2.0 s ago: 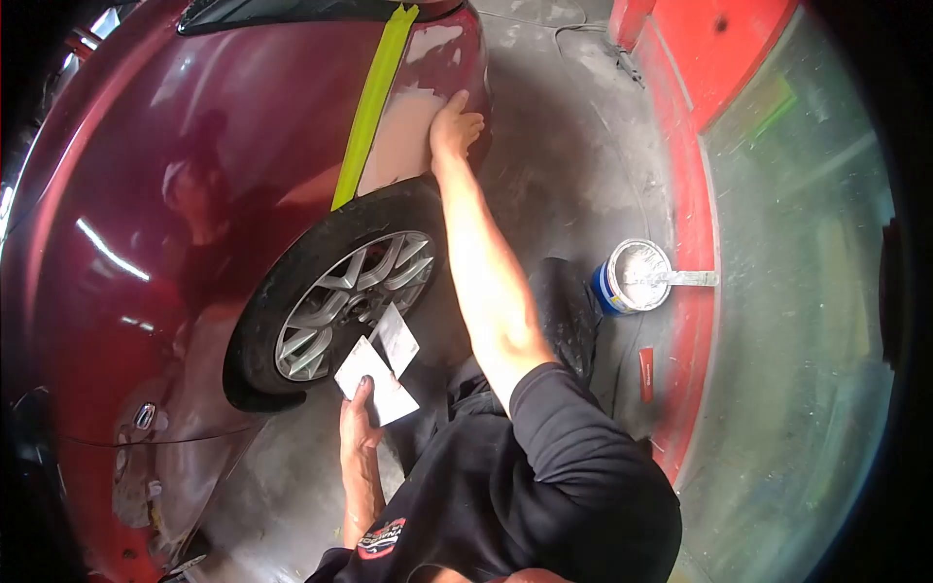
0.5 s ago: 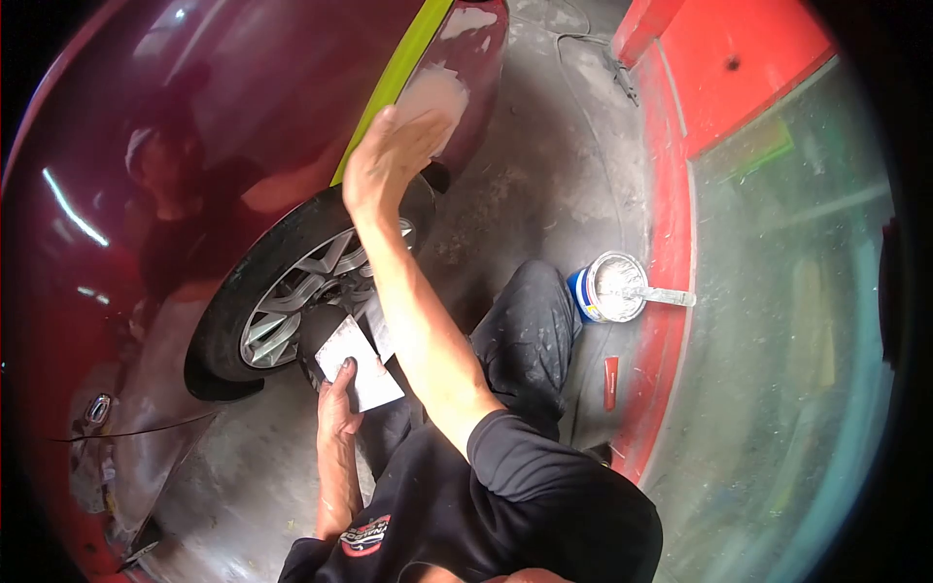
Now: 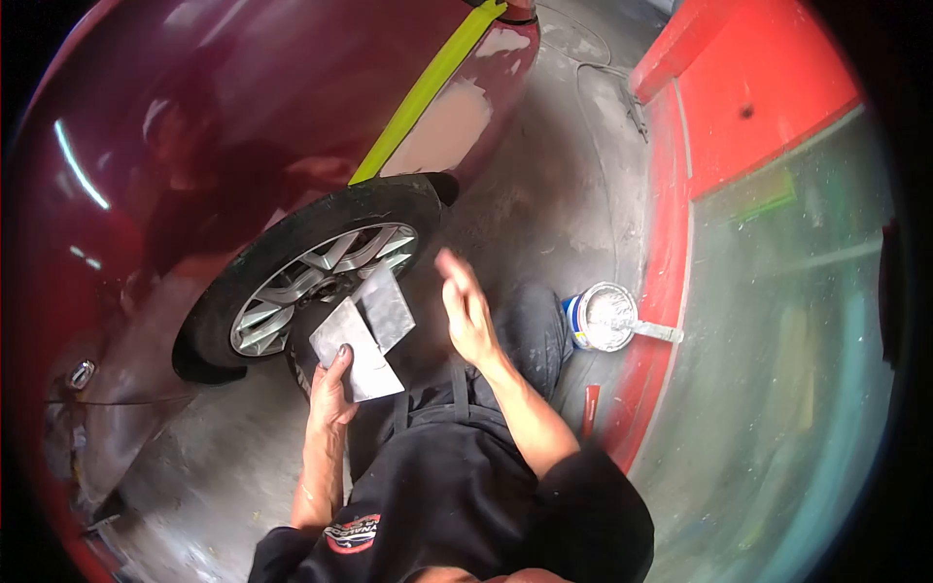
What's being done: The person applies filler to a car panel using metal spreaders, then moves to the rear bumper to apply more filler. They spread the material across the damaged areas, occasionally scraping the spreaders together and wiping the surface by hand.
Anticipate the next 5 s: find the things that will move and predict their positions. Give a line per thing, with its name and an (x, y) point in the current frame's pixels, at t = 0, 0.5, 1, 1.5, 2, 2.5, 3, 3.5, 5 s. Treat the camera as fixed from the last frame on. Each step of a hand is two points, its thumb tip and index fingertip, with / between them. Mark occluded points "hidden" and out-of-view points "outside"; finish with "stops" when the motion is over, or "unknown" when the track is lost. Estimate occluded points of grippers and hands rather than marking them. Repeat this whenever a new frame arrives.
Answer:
metal spreader with pink filler: (354, 351) (418, 302) (382, 274) (334, 343) (323, 363) (326, 360) (327, 358) (324, 360) (302, 305)
metal spreader: (385, 306) (498, 256) (482, 282) (487, 145) (481, 121) (488, 125) (461, 155) (484, 118) (432, 236)
left hand: (348, 349)/(352, 337) (415, 304)/(416, 294) (387, 288)/(395, 278) (319, 342)/(325, 333) (312, 360)/(319, 350) (315, 358)/(322, 348) (314, 356)/(322, 346) (314, 358)/(321, 347) (284, 323)/(282, 305)
right hand: (443, 285)/(445, 254) (523, 265)/(507, 255) (473, 323)/(453, 298) (485, 169)/(480, 127) (477, 150)/(459, 104) (486, 158)/(474, 111) (459, 188)/(444, 133) (478, 142)/(470, 98) (442, 264)/(413, 237)

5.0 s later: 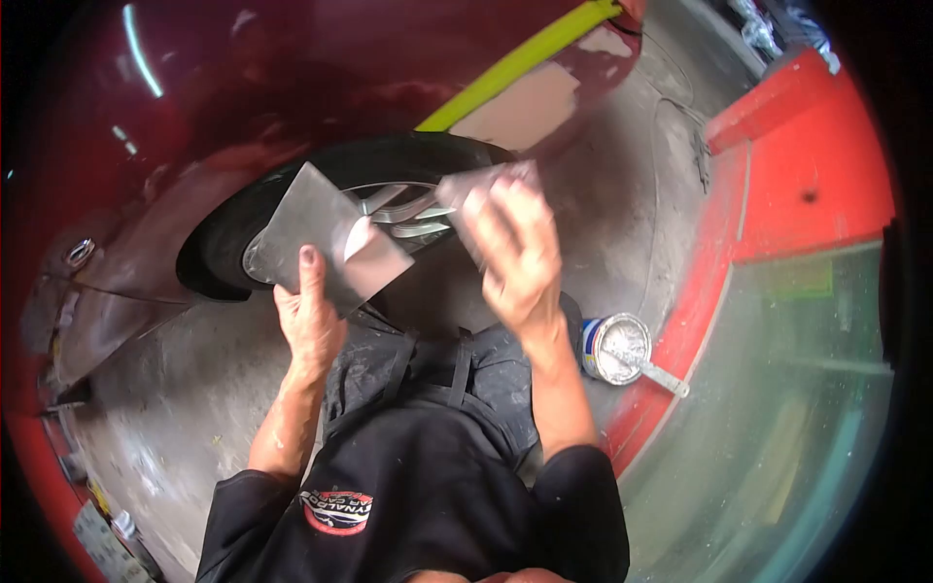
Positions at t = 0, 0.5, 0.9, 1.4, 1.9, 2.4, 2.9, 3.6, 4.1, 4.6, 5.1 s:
metal spreader with pink filler: (329, 240) (338, 217) (333, 311) stops
metal spreader: (488, 208) (453, 270) (569, 105) (545, 118) (489, 158) (566, 123) (575, 105) (484, 172) (531, 154) (518, 125) (532, 139)
left hand: (305, 253)/(308, 235) (320, 224)/(326, 232) (321, 305)/(330, 296) stops
right hand: (488, 240)/(469, 202) (436, 311)/(413, 283) (568, 129)/(578, 89) (528, 149)/(546, 89) (465, 190)/(480, 132) (564, 143)/(572, 102) (570, 122)/(576, 80) (470, 190)/(468, 146) (516, 179)/(491, 157) (502, 152)/(471, 138) (515, 161)/(484, 145)

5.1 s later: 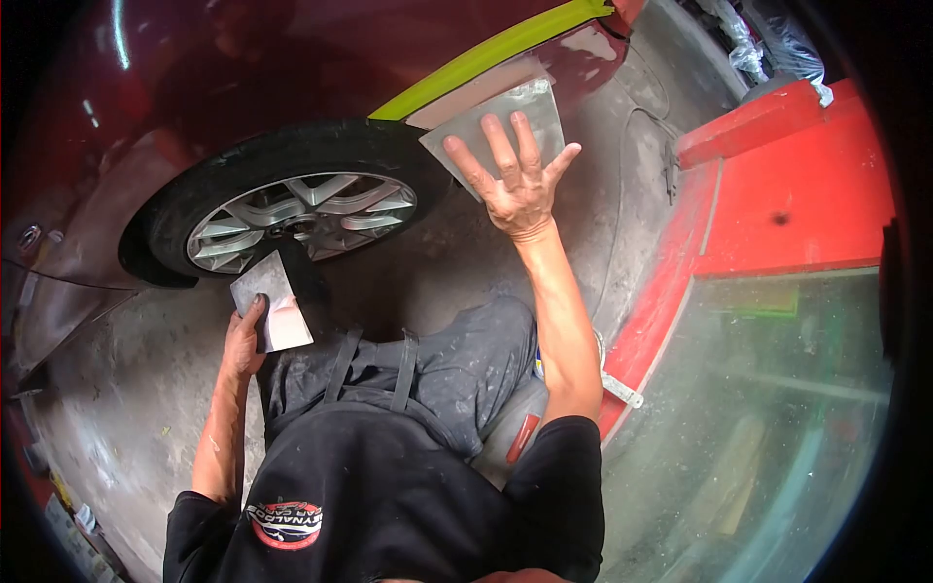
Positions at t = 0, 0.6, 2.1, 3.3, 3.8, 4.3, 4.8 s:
metal spreader: (497, 137) (478, 115) (478, 115) (488, 134) (483, 118) (490, 124) (526, 195)
right hand: (476, 159)/(444, 139) (459, 143)/(423, 127) (452, 145)/(427, 128) (466, 160)/(441, 141) (455, 148)/(429, 129) (463, 156)/(443, 139) (520, 216)/(521, 179)

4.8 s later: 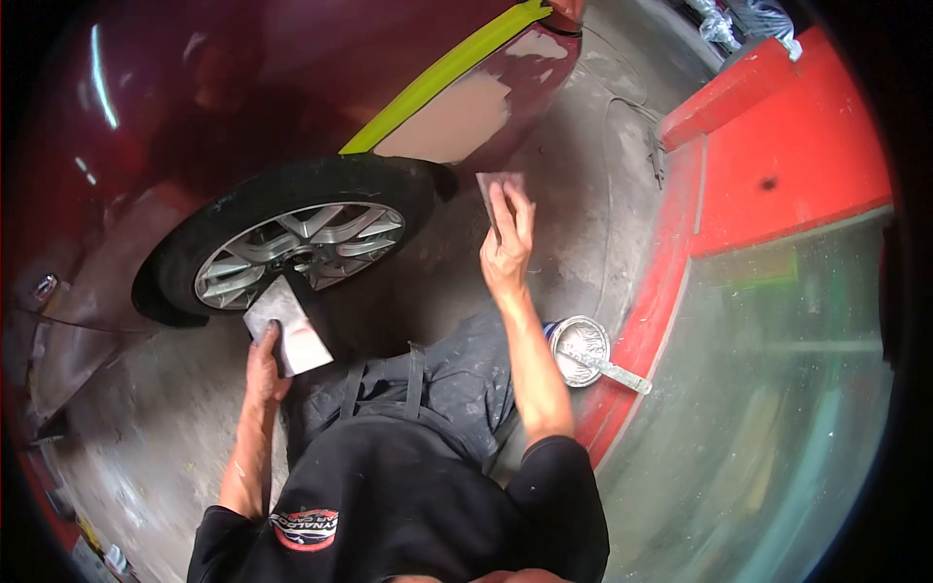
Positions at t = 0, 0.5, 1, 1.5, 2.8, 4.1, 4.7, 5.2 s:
metal spreader with pink filler: (287, 326) (332, 280) (289, 296) (298, 290) (340, 268) (336, 303) (341, 322) (333, 334)
metal spreader: (500, 201) (441, 303) (290, 335) (297, 332) (445, 301) (401, 274) (515, 190) (473, 126)
left hand: (274, 322)/(287, 315) (322, 277)/(331, 263) (264, 302)/(284, 283) (281, 296)/(295, 281) (302, 267)/(331, 260) (333, 317)/(339, 300) (340, 324)/(350, 309) (332, 340)/(335, 323)
right hand: (499, 221)/(492, 187) (443, 319)/(417, 291) (472, 190)/(463, 182) (453, 181)/(445, 177) (450, 341)/(442, 305) (512, 354)/(470, 340) (524, 232)/(515, 186) (448, 170)/(451, 123)

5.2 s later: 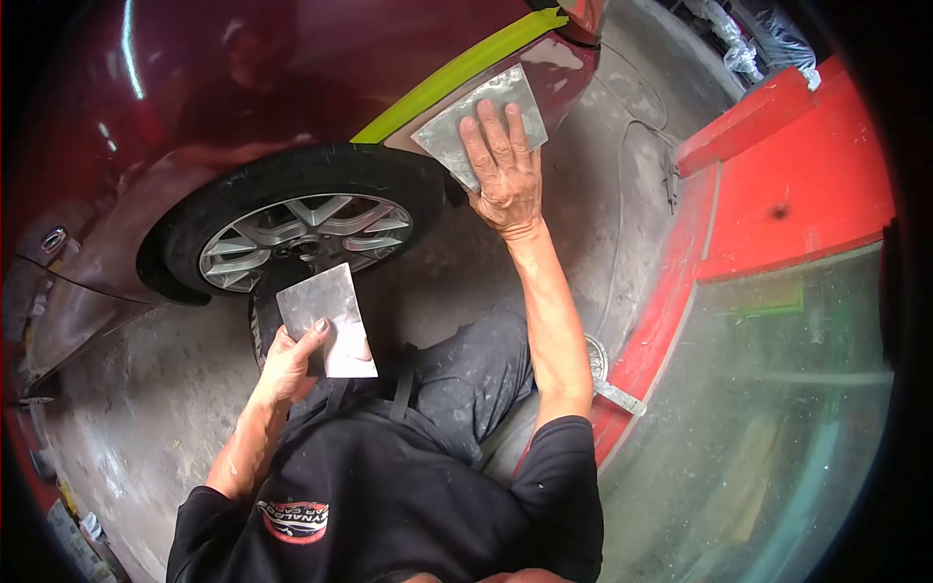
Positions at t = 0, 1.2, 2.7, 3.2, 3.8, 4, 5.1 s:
metal spreader with pink filler: (327, 321) (366, 266) (290, 321) (291, 320) (291, 320) (291, 320) (342, 256)
metal spreader: (483, 127) (477, 259) (504, 132) (455, 178) (516, 121) (500, 132) (406, 288)
left hand: (325, 325)/(330, 310) (358, 270)/(364, 255) (285, 320)/(292, 309) (285, 320)/(292, 310) (285, 321)/(292, 310) (286, 320)/(292, 310) (335, 259)/(342, 247)
right hand: (456, 170)/(461, 121) (487, 287)/(491, 252) (490, 159)/(497, 109) (437, 203)/(442, 159) (497, 143)/(510, 97) (479, 151)/(492, 107) (426, 314)/(398, 271)

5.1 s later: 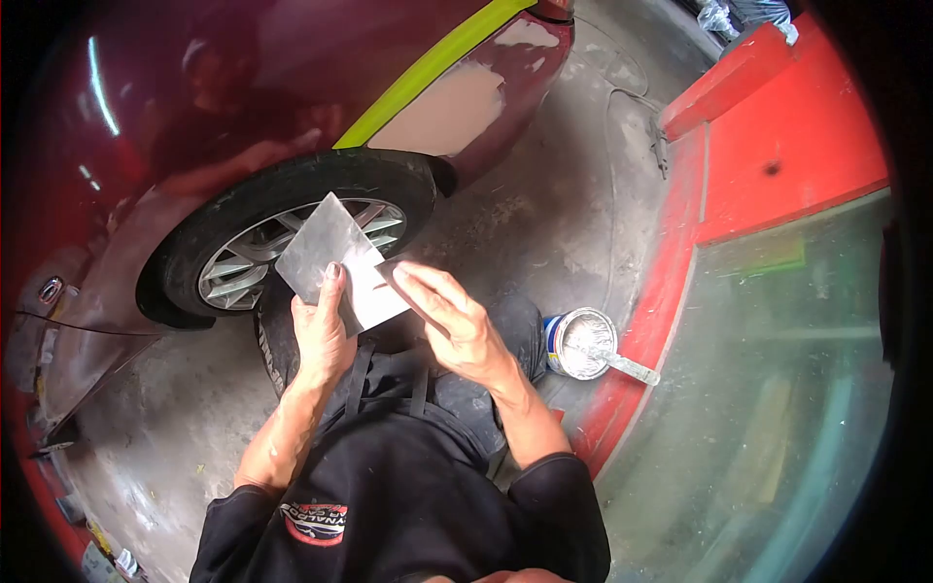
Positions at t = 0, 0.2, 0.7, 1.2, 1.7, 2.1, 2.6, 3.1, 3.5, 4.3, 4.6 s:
metal spreader with pink filler: (340, 264) (330, 248) (261, 267) (284, 333) (286, 335) (285, 334) (286, 334) (286, 333) (287, 333) (293, 328) (339, 271)
metal spreader: (408, 289) (449, 271) (416, 251) (505, 113) (506, 133) (494, 120) (432, 174) (511, 108) (453, 145) (441, 205) (399, 296)
left hand: (333, 268)/(339, 255) (319, 255)/(328, 242) (245, 281)/(264, 279) (275, 333)/(282, 324) (278, 332)/(284, 324) (278, 333)/(285, 325) (278, 331)/(285, 325) (279, 332)/(285, 325) (278, 332)/(286, 328) (283, 328)/(289, 319) (332, 276)/(339, 266)
right hand: (432, 311)/(398, 272) (458, 300)/(432, 264) (442, 275)/(415, 241) (506, 137)/(518, 101) (504, 153)/(518, 116) (485, 142)/(502, 101) (413, 199)/(428, 154) (505, 134)/(524, 90) (439, 175)/(440, 121) (440, 228)/(439, 193) (421, 321)/(390, 287)

